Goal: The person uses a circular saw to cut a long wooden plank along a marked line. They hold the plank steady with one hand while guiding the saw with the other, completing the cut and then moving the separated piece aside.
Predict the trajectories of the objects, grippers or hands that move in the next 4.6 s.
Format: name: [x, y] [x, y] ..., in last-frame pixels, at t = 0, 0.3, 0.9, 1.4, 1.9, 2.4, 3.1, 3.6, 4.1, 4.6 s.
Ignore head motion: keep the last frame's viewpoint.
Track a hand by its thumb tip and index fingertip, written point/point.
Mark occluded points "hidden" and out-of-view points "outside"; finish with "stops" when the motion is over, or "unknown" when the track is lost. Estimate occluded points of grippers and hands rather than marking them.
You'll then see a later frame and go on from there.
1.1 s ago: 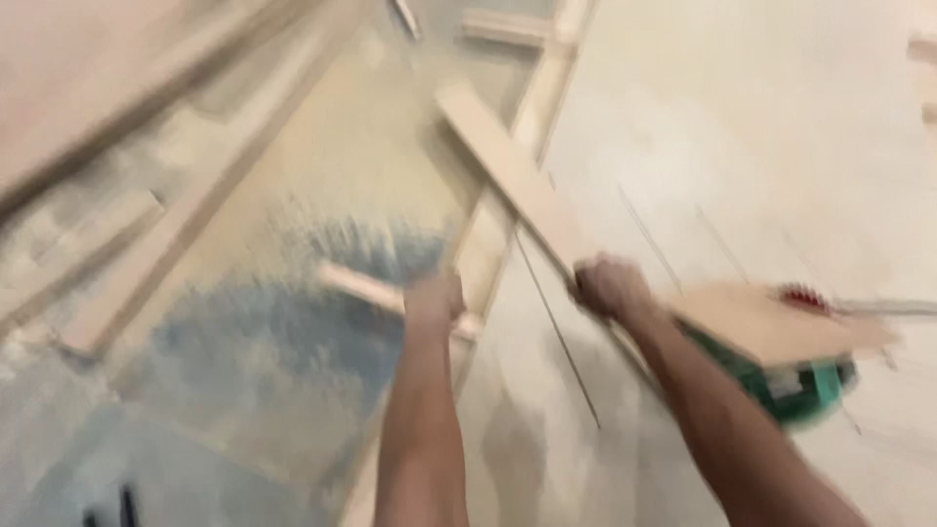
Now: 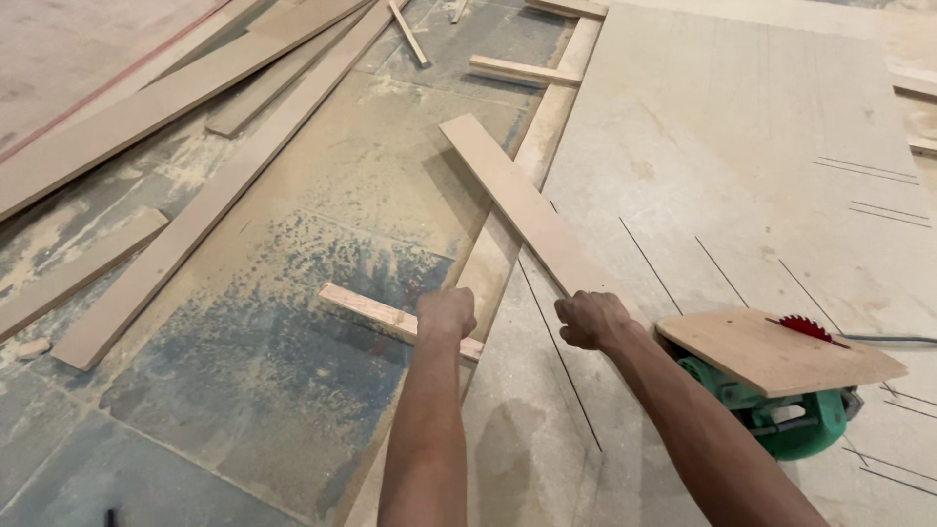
left hand: [458, 316]/[462, 313] [457, 313]/[462, 310] [457, 300]/[461, 296] [454, 295]/[459, 297] [457, 294]/[464, 290] stops
right hand: [569, 329]/[574, 324] [565, 326]/[571, 321] [571, 308]/[569, 306] [568, 301]/[563, 300] [573, 305]/[565, 287] [573, 295]/[574, 298] [586, 299]/[576, 296] [572, 300]/[563, 288] stops

